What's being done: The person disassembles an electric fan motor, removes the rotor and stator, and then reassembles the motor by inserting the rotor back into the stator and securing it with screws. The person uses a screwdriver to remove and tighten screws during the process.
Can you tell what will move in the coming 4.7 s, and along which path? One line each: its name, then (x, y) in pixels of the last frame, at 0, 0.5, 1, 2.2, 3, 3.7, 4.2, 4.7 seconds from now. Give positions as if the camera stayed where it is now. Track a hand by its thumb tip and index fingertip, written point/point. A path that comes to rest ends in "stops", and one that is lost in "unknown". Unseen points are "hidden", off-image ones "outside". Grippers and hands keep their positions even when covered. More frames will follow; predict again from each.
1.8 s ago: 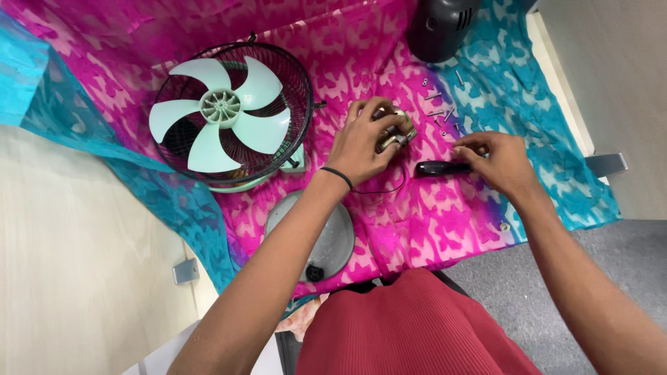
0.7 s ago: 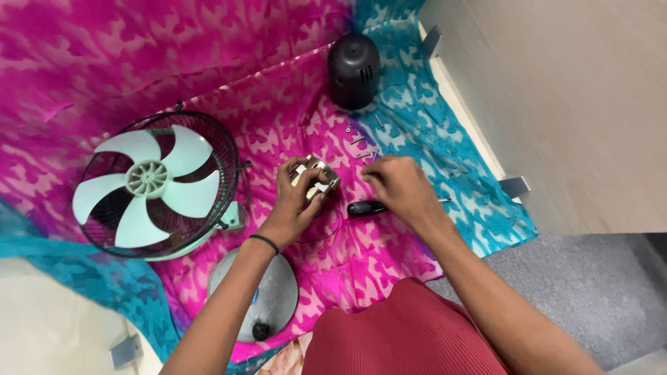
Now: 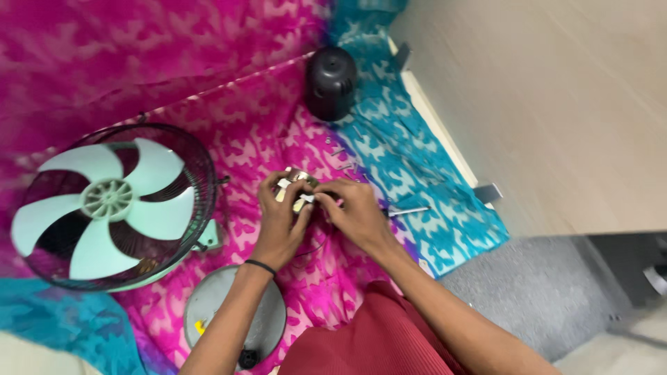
metal fan motor: (297, 191) (279, 193) (285, 194) (277, 194) (278, 193) stops
long silver screw: (321, 192) (297, 195) (306, 193) (301, 189) hidden hidden hidden hidden
left hand: (309, 207)/(303, 183) (294, 214)/(286, 190) (297, 212)/(280, 183) (296, 208)/(283, 186) stops
right hand: (320, 196)/(314, 187) (303, 194)/(301, 192) (308, 189)/(305, 184) (305, 181)/(310, 182) (300, 185)/(315, 187) (295, 176)/(311, 178) (291, 171)/(311, 184) (295, 135)/(301, 165)

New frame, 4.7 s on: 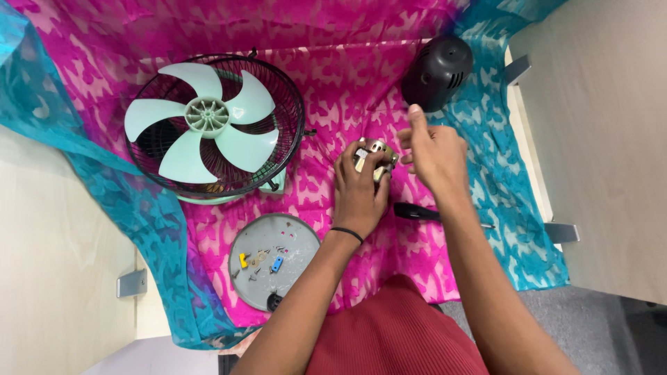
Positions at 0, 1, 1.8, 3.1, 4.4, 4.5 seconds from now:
metal fan motor: (375, 157) (376, 161) (374, 159) (378, 170) (404, 155) (406, 156)
left hand: (387, 179)/(382, 155) (385, 178)/(374, 148) (384, 176)/(378, 140) (392, 190)/(382, 147) (396, 184)/(408, 133) (401, 183)/(410, 133)
right hand: (415, 109)/(403, 141) (436, 116)/(419, 131) (433, 133)/(421, 132) (377, 182)/(391, 153) (395, 179)/(418, 164) (398, 180)/(422, 163)

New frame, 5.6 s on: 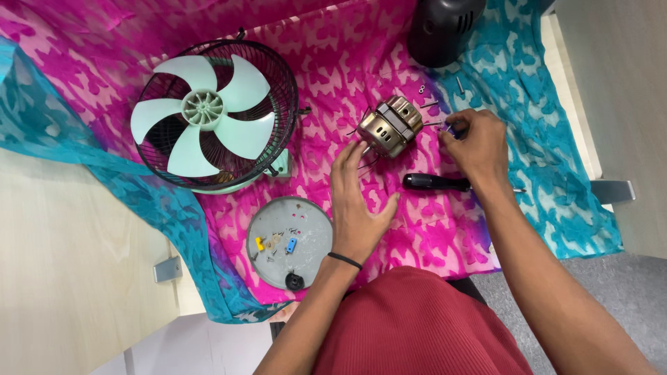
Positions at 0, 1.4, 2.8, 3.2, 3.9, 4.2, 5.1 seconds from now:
long silver screw: (446, 128) (541, 134) (357, 115) (357, 117) (369, 112) stops
left hand: (397, 196)/(362, 141) (496, 172)/(492, 163) (353, 114)/(351, 114) (349, 117)/(348, 115) (365, 112)/(363, 111) (365, 114)/(364, 112) (359, 112)/(358, 115)
right hand: (443, 135)/(452, 119) (546, 141)/(546, 138) (358, 124)/(363, 121) (363, 120)/(370, 113) (366, 122)/(377, 108) (368, 121)/(381, 110) (363, 120)/(383, 107)

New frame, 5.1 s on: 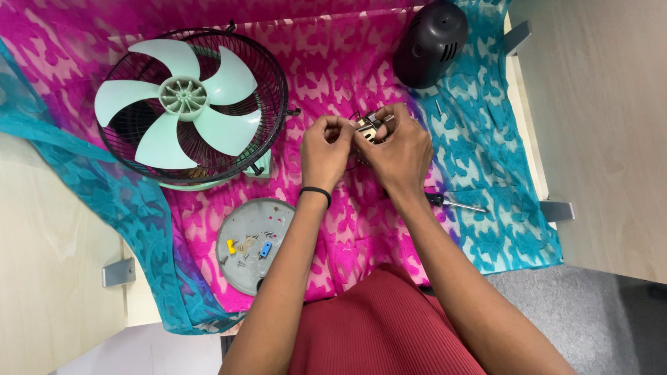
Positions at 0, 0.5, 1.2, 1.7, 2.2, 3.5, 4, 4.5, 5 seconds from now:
metal fan motor: (372, 130) (372, 130) (372, 130) (372, 130) (372, 130) (386, 133) (385, 136) (385, 136) (378, 131)
long silver screw: (369, 125) (361, 126) (363, 128) (364, 129) (364, 122) hidden hidden (387, 126) (395, 92)
left hand: (351, 123)/(349, 126) (352, 122)/(349, 125) (359, 131)/(353, 127) (358, 130)/(356, 130) (360, 130)/(359, 130) (376, 124)/(381, 125) (377, 118)/(373, 115) (383, 129)/(377, 131) (359, 125)/(356, 102)
right hand: (358, 131)/(378, 120) (358, 132)/(369, 126) (358, 133)/(366, 124) (359, 133)/(368, 122) (361, 133)/(372, 112) (393, 129)/(398, 112) (388, 125)/(389, 109) (391, 132)/(390, 121) (401, 94)/(400, 88)

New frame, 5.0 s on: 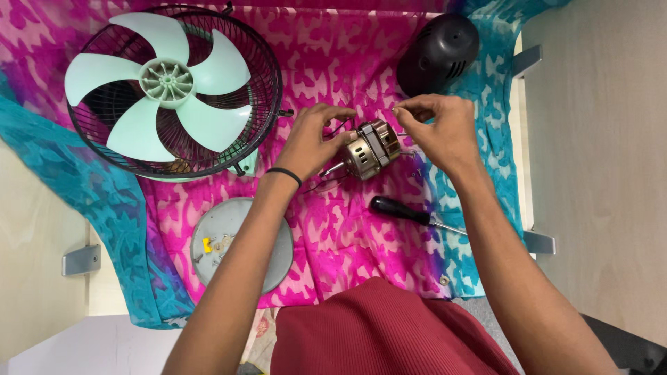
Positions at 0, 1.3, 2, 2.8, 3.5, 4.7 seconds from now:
metal fan motor: (371, 149) (379, 148) (390, 158) (400, 162) (404, 163) (385, 162)
left hand: (353, 138)/(353, 113) (370, 128)/(373, 114) (377, 140)/(385, 125) (382, 147)/(388, 130) (385, 147)/(390, 130) (369, 147)/(359, 120)
right hand: (400, 112)/(400, 105) (385, 117)/(399, 112) (395, 125)/(402, 125) (392, 128)/(400, 131) (390, 124)/(389, 127) (386, 123)/(390, 137)

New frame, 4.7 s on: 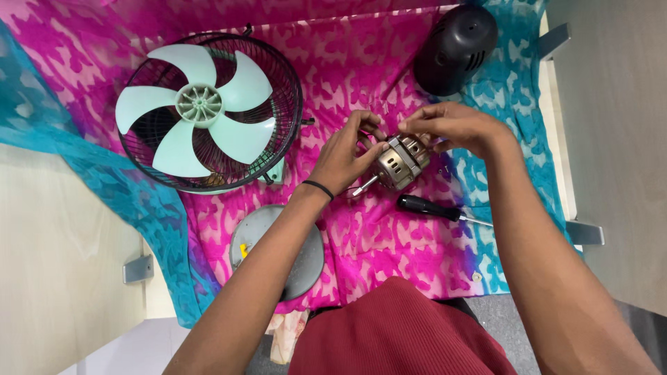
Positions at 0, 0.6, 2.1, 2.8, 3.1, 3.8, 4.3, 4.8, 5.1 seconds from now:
metal fan motor: (402, 160) (407, 161) (401, 153) (401, 154) (397, 152) (409, 152) (412, 160) (417, 162) (419, 161)
left hand: (387, 146)/(375, 120) (391, 149)/(377, 106) (390, 141)/(373, 111) (387, 141)/(372, 110) (383, 141)/(380, 116) (395, 136)/(392, 121) (403, 145)/(398, 135) (408, 148)/(403, 136) (409, 149)/(404, 136)
right hand: (403, 120)/(410, 134) (403, 101)/(403, 90) (397, 120)/(394, 96) (390, 100)/(390, 83) (395, 114)/(397, 112) (403, 122)/(409, 126) (415, 129)/(417, 130) (416, 130)/(424, 130) (419, 131)/(416, 128)

